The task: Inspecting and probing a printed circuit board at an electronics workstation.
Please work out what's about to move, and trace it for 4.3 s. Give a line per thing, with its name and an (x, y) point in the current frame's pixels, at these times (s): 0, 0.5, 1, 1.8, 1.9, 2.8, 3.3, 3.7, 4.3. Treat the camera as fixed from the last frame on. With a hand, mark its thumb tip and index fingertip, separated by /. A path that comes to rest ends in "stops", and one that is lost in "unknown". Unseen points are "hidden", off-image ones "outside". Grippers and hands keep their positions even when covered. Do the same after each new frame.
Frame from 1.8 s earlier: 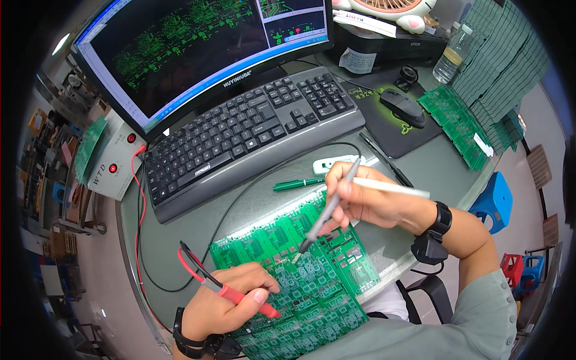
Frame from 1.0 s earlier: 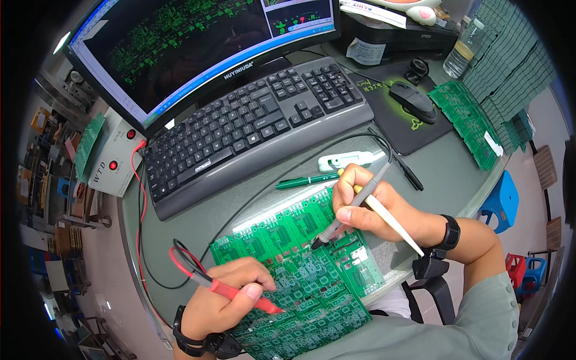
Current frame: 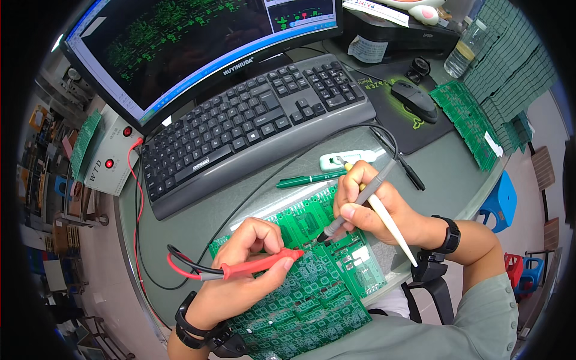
red test probe: (258, 265) (259, 263) (259, 262) (257, 269) (267, 269) (149, 206) (214, 279) (195, 274) (206, 268)
grey test probe: (357, 202) (356, 202) (352, 201) (345, 198) (325, 203) (120, 208) (179, 258) (173, 243) (185, 233)
white-handled craft knife: (385, 216) (383, 216) (382, 219) (379, 224) (363, 235) (379, 308) (433, 268) (498, 183) (404, 253)
green circuit board panel: (295, 303) (295, 303) (295, 303) (295, 303) (295, 303) (286, 321) (265, 138) (305, 245) (334, 295)
left hand: (290, 262)/(274, 249) (292, 260)/(273, 247) (289, 258)/(271, 248) (294, 269)/(287, 225) (301, 274)/(295, 228) (121, 197)/(148, 175) (176, 249)/(226, 233) (188, 246)/(227, 258) (207, 247)/(243, 260)

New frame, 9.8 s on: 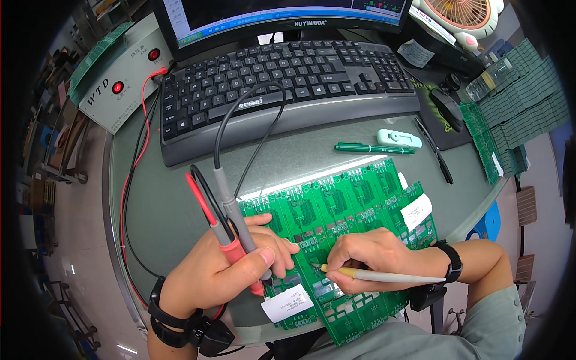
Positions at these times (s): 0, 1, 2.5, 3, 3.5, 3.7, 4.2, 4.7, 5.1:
red test probe: (238, 257) (239, 258) (242, 257) (242, 256) (240, 258) (239, 257) (239, 258) (238, 260) (229, 217)
grey test probe: (238, 220) (238, 219) (242, 216) (243, 216) (240, 217) (239, 216) (239, 216) (234, 215) (197, 155)
white-handled craft knife: (380, 275) (376, 274) (381, 272) (381, 274) (388, 273) (384, 271) (383, 272) (422, 172) (379, 157)
green marker pen: (374, 149) (374, 149) (374, 149) (374, 149) (374, 149) (374, 149) (374, 149) (374, 149) (360, 148)
left hand: (268, 254)/(279, 276) (268, 253)/(279, 275) (269, 254)/(282, 276) (269, 254)/(281, 276) (268, 253)/(280, 275) (268, 254)/(280, 275) (267, 256)/(279, 277) (263, 242)/(276, 267) (229, 159)/(268, 156)
right hand: (329, 277)/(338, 267) (327, 279)/(332, 265) (330, 275)/(335, 262) (330, 275)/(335, 263) (326, 279)/(327, 269) (331, 278)/(336, 267) (330, 278)/(336, 266) (391, 161)/(385, 150) (374, 145)/(364, 134)

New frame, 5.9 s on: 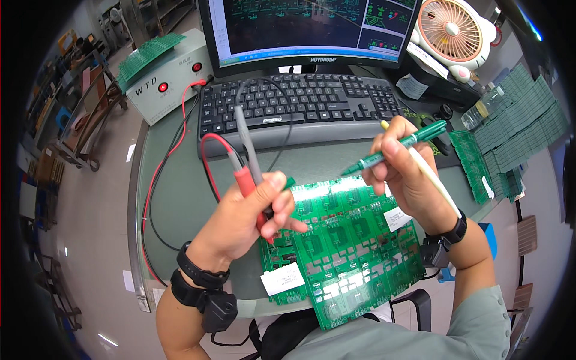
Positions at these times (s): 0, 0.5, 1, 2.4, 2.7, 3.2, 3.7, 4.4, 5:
red test probe: (251, 196) (258, 198) (259, 198) (261, 210) (266, 210) (233, 187) (202, 236) (218, 284) (177, 284)
grey test probe: (250, 153) (261, 159) (262, 157) (261, 161) (263, 161) (215, 146) (187, 198) (192, 247) (146, 254)
white-handled craft knife: (423, 166) (361, 234) (361, 235) (361, 193) (353, 176) (383, 273) (448, 239) (464, 166) (361, 275)
green circuit board panel: (353, 249) (353, 249) (353, 249) (353, 249) (353, 249) (342, 241) (468, 194) (480, 171) (502, 198)
green marker pen: (396, 148) (360, 216) (359, 218) (346, 159) (346, 133) (360, 154) stops
left hand: (280, 172)/(277, 211) (279, 170)/(284, 205) (280, 171)/(286, 207) (280, 181)/(281, 214) (279, 176)/(291, 205) (234, 145)/(254, 157) (208, 201)/(223, 212) (223, 257)/(240, 264) (178, 248)/(201, 260)
right hand: (373, 150)/(372, 160) (327, 238)/(334, 231) (327, 241)/(333, 232) (322, 170)/(322, 173) (322, 156)/(329, 159) (371, 280)/(371, 246) (457, 215)/(465, 200) (456, 164)/(466, 151) (344, 284)/(342, 257)

